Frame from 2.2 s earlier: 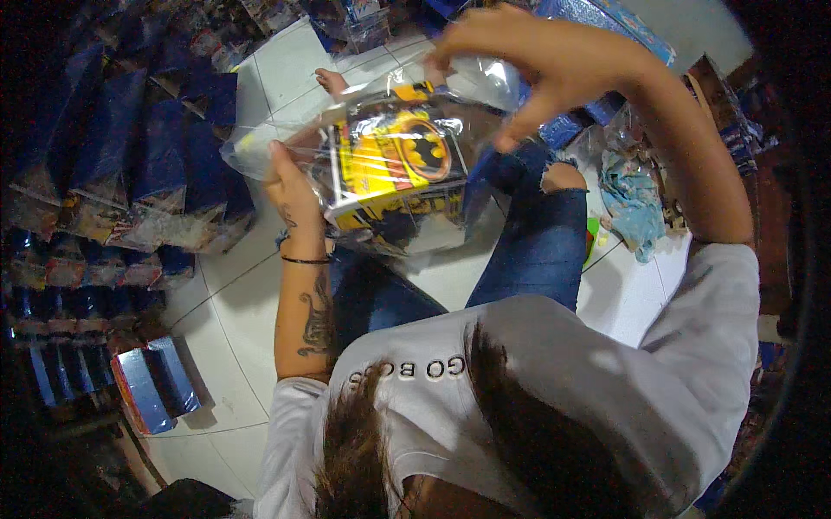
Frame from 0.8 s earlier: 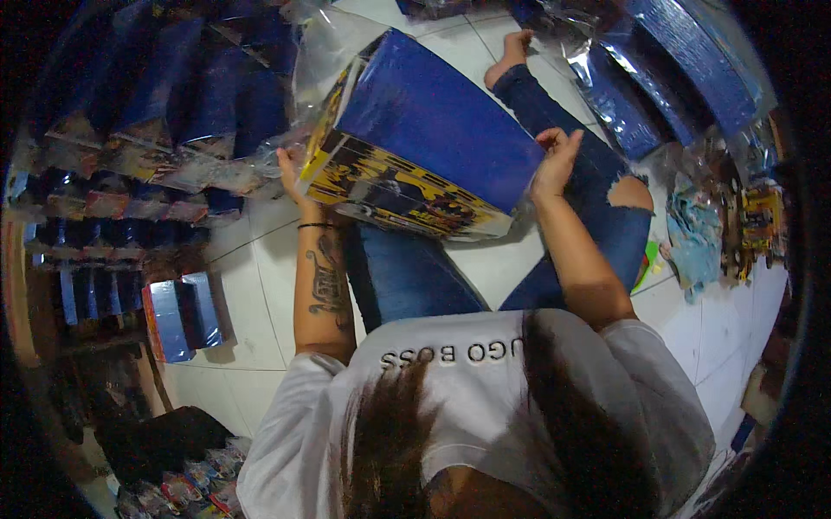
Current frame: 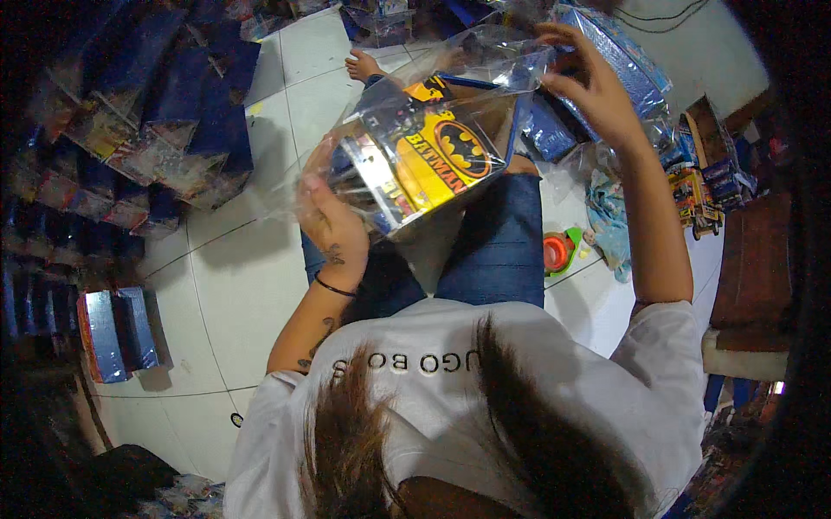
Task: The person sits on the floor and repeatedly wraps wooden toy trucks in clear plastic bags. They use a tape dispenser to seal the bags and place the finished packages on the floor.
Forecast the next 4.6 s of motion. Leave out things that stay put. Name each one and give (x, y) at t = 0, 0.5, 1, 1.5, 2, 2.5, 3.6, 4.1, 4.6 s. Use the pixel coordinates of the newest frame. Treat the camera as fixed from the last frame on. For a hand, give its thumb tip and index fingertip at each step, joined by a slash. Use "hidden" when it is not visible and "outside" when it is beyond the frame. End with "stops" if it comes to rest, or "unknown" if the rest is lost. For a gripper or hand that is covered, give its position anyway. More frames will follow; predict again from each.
Batman wooden toy truck in clear plastic bag: (422, 156) (410, 156) (405, 148) (429, 146) (420, 150) (419, 156) (415, 153) (408, 143) (413, 152)
green and orange tape dispenser: (560, 252) (560, 252) (560, 252) (560, 252) (560, 252) (656, 171) (538, 245) (492, 280) (559, 231)
left hand: (300, 176)/(316, 156) (308, 184)/(312, 145) (465, 213)/(445, 144) (474, 215)/(414, 129) (456, 209)/(440, 167) (454, 216)/(447, 173) (452, 210)/(438, 167) (432, 211)/(466, 180) (289, 201)/(318, 165)
right hand: (537, 54)/(536, 46) (546, 3)/outside (447, 67)/(444, 60) (487, 158)/(457, 122) (562, 205)/(596, 199) (655, 192)/(662, 175) (573, 262)/(571, 195) (516, 279)/(514, 249) (535, 228)/(559, 211)

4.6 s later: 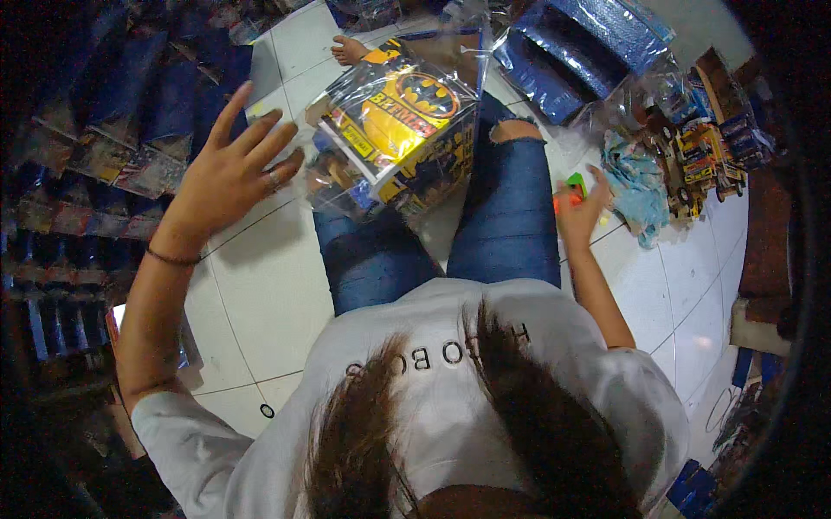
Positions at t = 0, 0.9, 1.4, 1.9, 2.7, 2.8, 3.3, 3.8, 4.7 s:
Batman wooden toy truck in clear plastic bag: (396, 130) (401, 117) (401, 142) (410, 152) (418, 147) (417, 142) (415, 141) (406, 151) (409, 150)
green and orange tape dispenser: (569, 197) (572, 214) (572, 214) (572, 214) (605, 226) (619, 216) (379, 83) (406, 83) (458, 222)
left hand: (280, 195)/(300, 156) (227, 117)/(229, 142) (263, 176)/(257, 181) (408, 139)/(401, 136) (409, 129)/(396, 138) (408, 130)/(397, 138) (415, 133)/(409, 137) (420, 137)/(420, 139) (403, 124)/(400, 125)
right hand: (546, 196)/(571, 176) (526, 78)/(520, 72) (428, 128)/(413, 113) (417, 137)/(420, 128) (602, 228)/(604, 233) (620, 217)/(616, 218) (398, 59)/(408, 52) (422, 62)/(428, 54) (469, 215)/(466, 190)

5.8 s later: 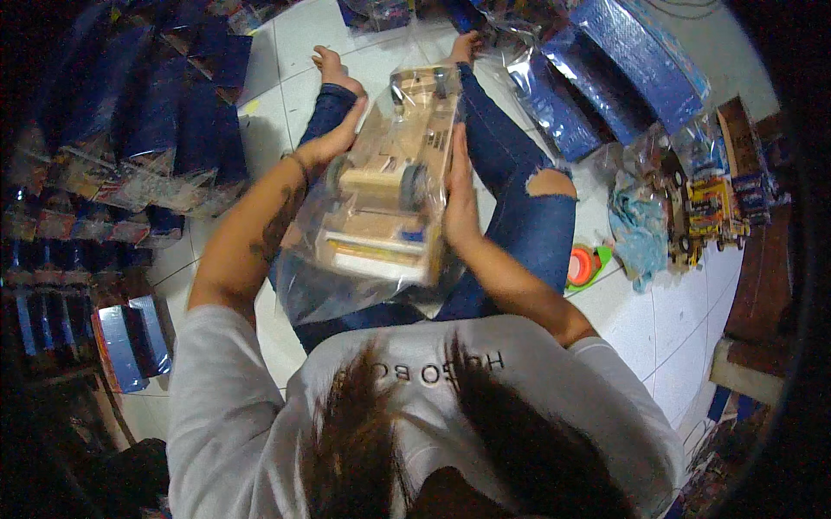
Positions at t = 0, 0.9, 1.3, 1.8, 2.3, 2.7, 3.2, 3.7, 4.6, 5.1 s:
Batman wooden toy truck in clear plastic bag: (393, 175) (434, 238) (433, 236) (439, 221) (436, 209) (430, 206) (430, 206) (428, 205) (423, 121) (431, 182)
green and orange tape dispenser: (584, 266) (584, 266) (584, 266) (584, 266) (585, 255) (450, 114) (315, 209) (595, 201) (550, 224) (550, 224)
left hand: (364, 91)/(374, 115) (420, 334)/(373, 252) (439, 315)/(454, 250) (447, 326)/(475, 226) (444, 319)/(455, 219) (458, 302)/(439, 190) (452, 304)/(442, 197) (436, 316)/(438, 223) (455, 64)/(394, 60) (395, 203)/(355, 153)
right hand: (451, 174)/(463, 133) (432, 29)/outside (422, 189)/(413, 167) (508, 284)/(497, 263) (592, 252)/(586, 250) (495, 116)/(456, 19) (369, 193)/(310, 169) (636, 244)/(600, 202) (466, 191)/(497, 152) (500, 94)/(453, 102)

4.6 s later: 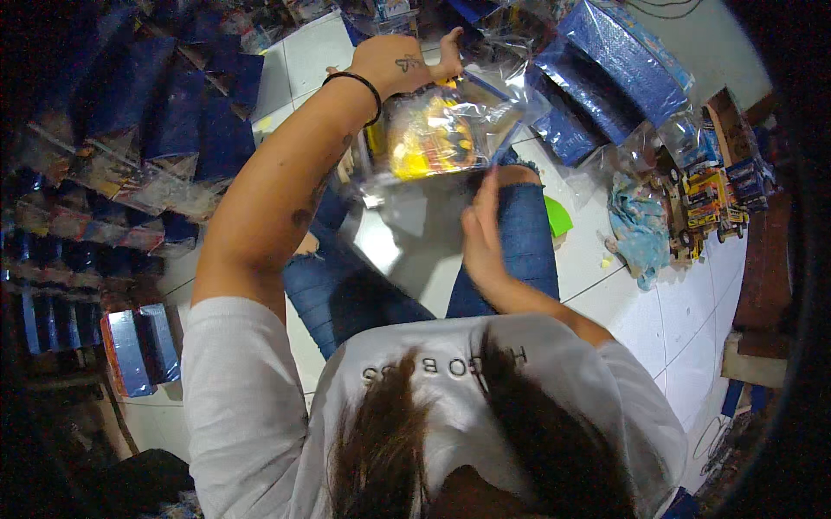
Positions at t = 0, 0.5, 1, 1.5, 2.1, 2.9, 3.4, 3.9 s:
Batman wooden toy truck in clear plastic bag: (428, 130) (438, 181) (438, 190) (446, 193) (434, 184) (448, 201) (422, 212) (430, 203)
green and orange tape dispenser: (556, 219) (556, 219) (556, 219) (556, 219) (598, 153) (387, 160) (457, 166) (589, 183)
left hand: (455, 76)/(401, 76) (406, 199)/(368, 158) (435, 250)/(380, 128) (462, 250)/(485, 155) (455, 247)/(464, 195) (464, 242)/(471, 194) (461, 257)/(475, 212) (426, 268)/(437, 223)
right hand: (470, 191)/(497, 156) (494, 99)/(454, 110) (451, 87)/(456, 36) (513, 274)/(494, 210) (618, 152)/(611, 145) (569, 175)/(498, 111) (537, 176)/(432, 160) (629, 220)/(594, 185)

